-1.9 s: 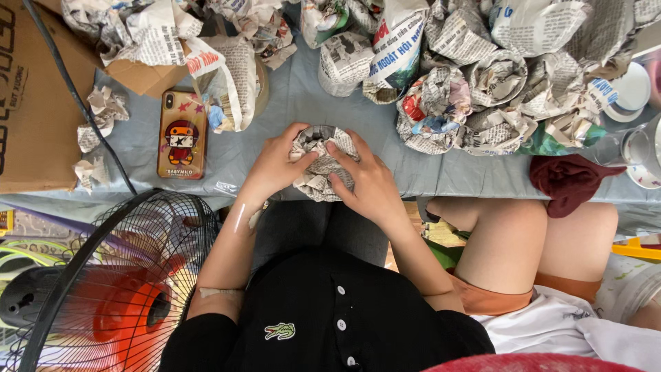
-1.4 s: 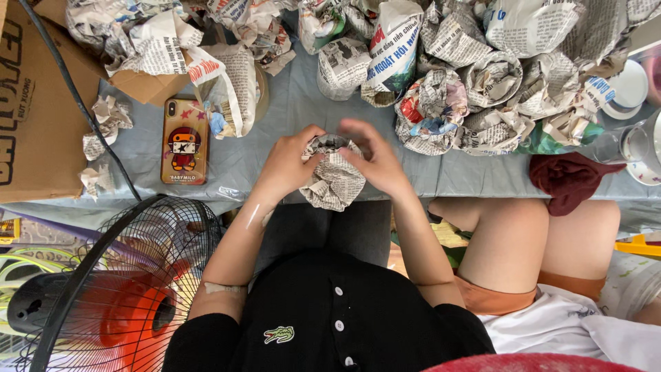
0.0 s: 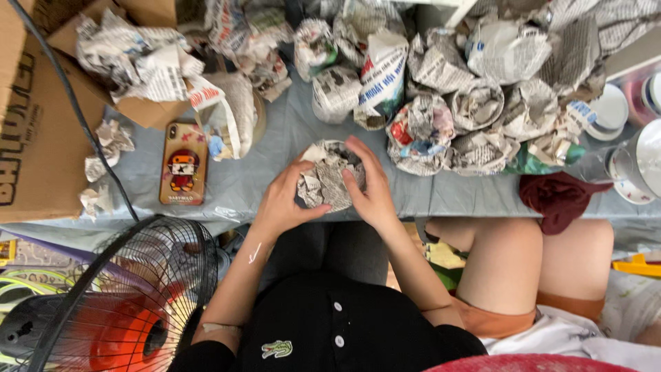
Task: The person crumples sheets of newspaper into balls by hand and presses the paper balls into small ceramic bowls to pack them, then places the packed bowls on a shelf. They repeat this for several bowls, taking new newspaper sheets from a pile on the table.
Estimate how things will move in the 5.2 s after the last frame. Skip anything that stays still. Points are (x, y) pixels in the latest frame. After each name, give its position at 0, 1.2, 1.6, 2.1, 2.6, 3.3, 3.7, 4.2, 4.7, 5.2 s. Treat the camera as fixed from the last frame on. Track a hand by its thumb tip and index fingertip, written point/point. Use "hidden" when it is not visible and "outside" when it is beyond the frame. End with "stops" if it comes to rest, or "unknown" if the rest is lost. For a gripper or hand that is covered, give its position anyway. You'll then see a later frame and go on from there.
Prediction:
left hand: (329, 205)/(311, 164) (315, 152)/(321, 143) (317, 152)/(320, 141) (319, 152)/(320, 143) (319, 155)/(319, 144) (319, 180)/(301, 149) (345, 162)/(339, 144) stops
right hand: (343, 172)/(346, 144) (324, 144)/(323, 136) (297, 80)/(289, 68) outside (338, 136)/(336, 126) (348, 195)/(347, 165) (372, 182)/(360, 161) (361, 171)/(350, 156) (349, 192)/(345, 165) (362, 175)/(362, 153)

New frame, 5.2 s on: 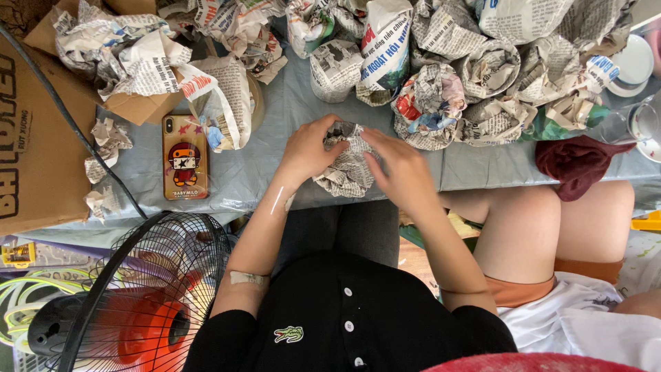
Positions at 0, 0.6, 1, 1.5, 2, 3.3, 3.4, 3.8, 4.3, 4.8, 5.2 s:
newspaper-wrapped bowl: (345, 161) (345, 159) (345, 159) (347, 155) (347, 155) (289, 115) (283, 95) (279, 77) (284, 92) (277, 64) (275, 61)
left hand: (346, 145)/(341, 124) (330, 135)/(333, 114) (330, 190)/(324, 177) (334, 175)/(320, 156) (324, 163)/(315, 130) (265, 136)/(270, 118) (256, 120)/(266, 100) (266, 101)/(238, 84) (282, 136)/(259, 111) (255, 106)/(263, 81) (276, 102)/(253, 79)
right hand: (369, 156)/(368, 133) (356, 146)/(366, 122) (363, 172)/(373, 135) (347, 193)/(347, 181) (358, 195)/(359, 172) (362, 149)/(350, 142) (358, 153)/(348, 149) (356, 155)/(347, 153) (352, 158)/(344, 156) stops

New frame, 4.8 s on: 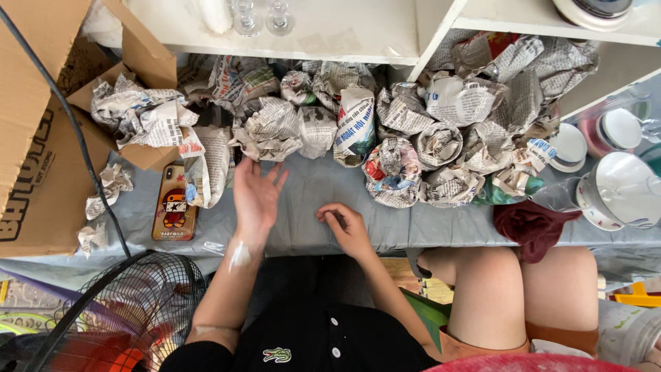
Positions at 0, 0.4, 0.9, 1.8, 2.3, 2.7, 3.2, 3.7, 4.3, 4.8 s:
small white ceramic bowl: (566, 144) (566, 144) (566, 144) (412, 170) (308, 200) (316, 190) (315, 188) (315, 188) (315, 188) hidden
newspaper sheet with colour photos: (242, 81) (242, 81) (242, 81) (242, 81) (242, 81) (242, 81) (242, 81) (242, 81) (235, 82) (297, 189)
crumpled newspaper with blue-green patch: (208, 165) (208, 165) (208, 165) (208, 165) (208, 165) (208, 165) (177, 165) (193, 148) stops
left hand: (246, 161)/(256, 142) (264, 159)/(248, 140) (348, 162)/(342, 143) (328, 163)/(353, 156) (298, 193)/(295, 172) (282, 201)/(275, 184) (204, 195)/(159, 183) (233, 168)/(215, 157) (255, 125)/(245, 105) (263, 212)/(258, 194)
right hand: (326, 214)/(320, 212) (327, 215)/(322, 213) (517, 107)/(518, 102) (414, 198)/(413, 195) (318, 222)/(310, 204) (341, 202)/(323, 191) (341, 201)/(325, 197) (340, 202)/(325, 198) (340, 199)/(327, 196) (341, 203)/(337, 195)

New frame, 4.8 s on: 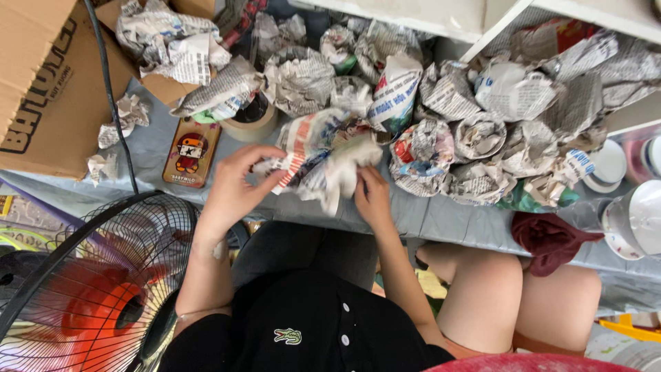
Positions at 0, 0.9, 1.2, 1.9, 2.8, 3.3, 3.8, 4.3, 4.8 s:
small white ceramic bowl: hidden hidden hidden (374, 185) (325, 182) hidden hidden hidden hidden
newspaper sheet with colour photos: (322, 155) (323, 160) (300, 161) (296, 170) (312, 176) (345, 186) (341, 184) (337, 174) (340, 171)
left hand: (282, 173)/(281, 153) (283, 182)/(271, 169) (234, 158)/(221, 149) (248, 160)/(231, 137) (268, 171)/(258, 145) (335, 228)/(337, 185) (314, 219)/(331, 202) (314, 218)/(317, 185) (322, 214)/(323, 190)
right hand: (358, 180)/(355, 171) (338, 189)/(343, 177) (352, 189)/(353, 181) (367, 215)/(371, 207) (329, 213)/(324, 199) (379, 233)/(376, 211) (350, 219)/(351, 211) (330, 187)/(339, 182) (348, 204)/(362, 183)

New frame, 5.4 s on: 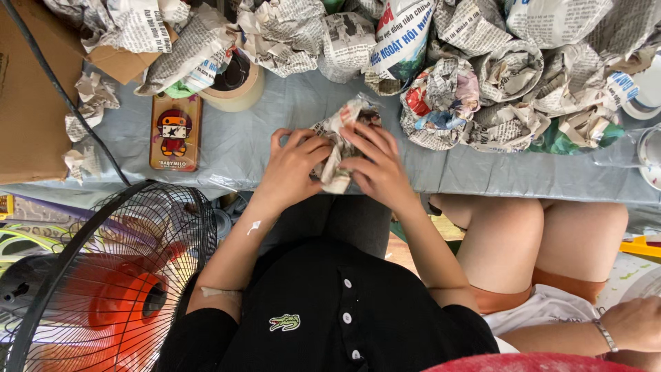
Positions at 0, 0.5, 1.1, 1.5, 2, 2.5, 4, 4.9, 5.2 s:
newspaper sheet with colour photos: (346, 142) (335, 143) (337, 144) (324, 142) (321, 139) (321, 142) (326, 139) (331, 145) (328, 147)
left hand: (332, 184)/(331, 154) (332, 192)/(328, 161) (317, 173)/(322, 160) (314, 174)/(319, 162) (328, 182)/(326, 135) (319, 178)/(310, 162) (321, 183)/(324, 152) (318, 180)/(325, 167) (318, 180)/(326, 163)
right hand: (355, 169)/(347, 162) (338, 158)/(340, 145) (361, 177)/(387, 141) (355, 171)/(335, 149) (346, 170)/(328, 145) (339, 175)/(321, 151) (334, 159)/(341, 118) (336, 143)/(338, 118) (340, 144)/(340, 126)

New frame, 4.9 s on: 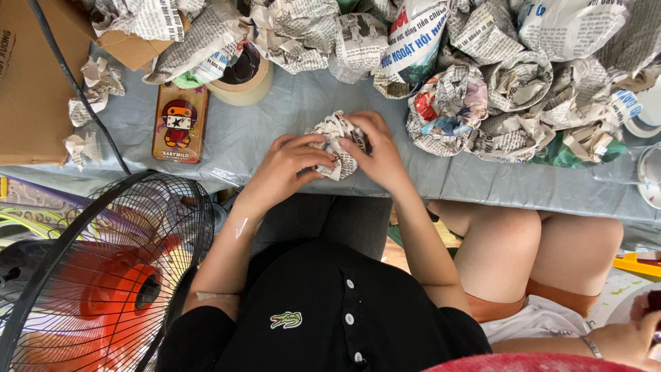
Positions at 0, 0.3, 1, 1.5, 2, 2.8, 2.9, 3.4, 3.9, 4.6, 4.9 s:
newspaper sheet with colour photos: (337, 145) (334, 146) (340, 151) (337, 155) (337, 158) (348, 143) (347, 144) (356, 136) (346, 147) stops
left hand: (322, 179)/(330, 166) (321, 179)/(330, 163) (340, 159)/(338, 128) (343, 183)/(327, 135) (347, 190)/(334, 131) (362, 173)/(339, 115) (361, 172)/(338, 115) (352, 170)/(338, 120) (353, 169)/(337, 124) (350, 170)/(339, 124) (349, 171)/(343, 122)
right hand: (341, 143)/(345, 118) (346, 144)/(346, 126) (333, 179)/(349, 138) (340, 175)/(345, 141) (345, 174)/(348, 143) (236, 175)/(229, 157) (231, 174)/(231, 165) (290, 169)/(294, 162) (348, 138)/(359, 125) (347, 135)/(360, 110) (360, 127)/(357, 120)

